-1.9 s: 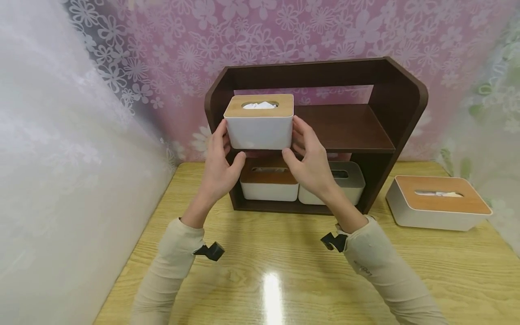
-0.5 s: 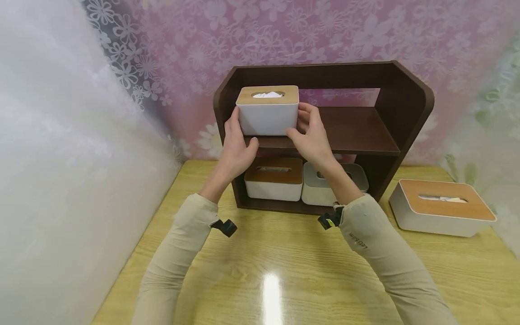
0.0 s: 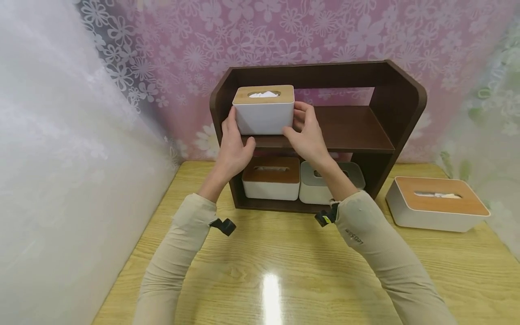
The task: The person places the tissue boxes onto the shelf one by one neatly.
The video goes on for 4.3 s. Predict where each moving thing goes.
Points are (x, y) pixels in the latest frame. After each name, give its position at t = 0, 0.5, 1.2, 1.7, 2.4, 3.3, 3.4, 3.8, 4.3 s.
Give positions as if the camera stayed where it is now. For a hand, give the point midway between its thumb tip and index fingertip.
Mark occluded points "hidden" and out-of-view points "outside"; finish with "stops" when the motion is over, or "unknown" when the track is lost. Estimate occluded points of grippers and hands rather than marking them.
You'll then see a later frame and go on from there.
left hand: (248, 122) (249, 122) (251, 135) (250, 165) (258, 176) (270, 182) (274, 183) (310, 200) (371, 222)
right hand: (294, 116) (294, 115) (313, 131) (338, 169) (346, 177) (366, 175) (370, 175) (384, 174) (422, 175)

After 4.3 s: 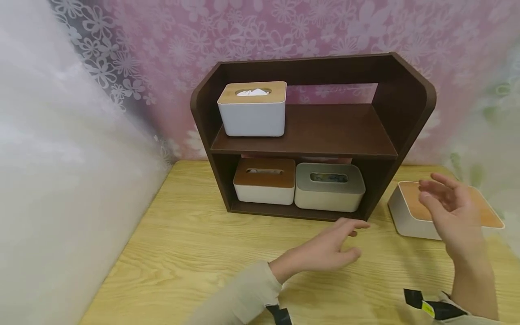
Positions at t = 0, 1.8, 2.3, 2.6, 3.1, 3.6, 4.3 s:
large white tissue box with orange wooden lid: (444, 210) (442, 212) (446, 215) (455, 218) (462, 223) (463, 230) (439, 226)
left hand: (370, 236) (415, 217) (419, 220) (418, 221) (419, 220) (418, 231) (386, 229)

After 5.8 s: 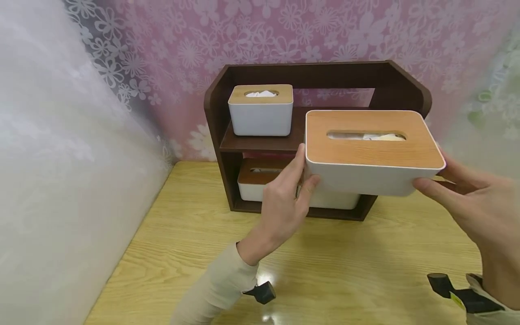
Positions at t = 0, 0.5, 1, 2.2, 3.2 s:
large white tissue box with orange wooden lid: (370, 153) (360, 134) (356, 131) (352, 122) (349, 111)
left hand: (317, 161) (311, 143) (310, 139) (312, 134) (315, 133)
right hand: (426, 165) (405, 145) (403, 141) (399, 136) (390, 132)

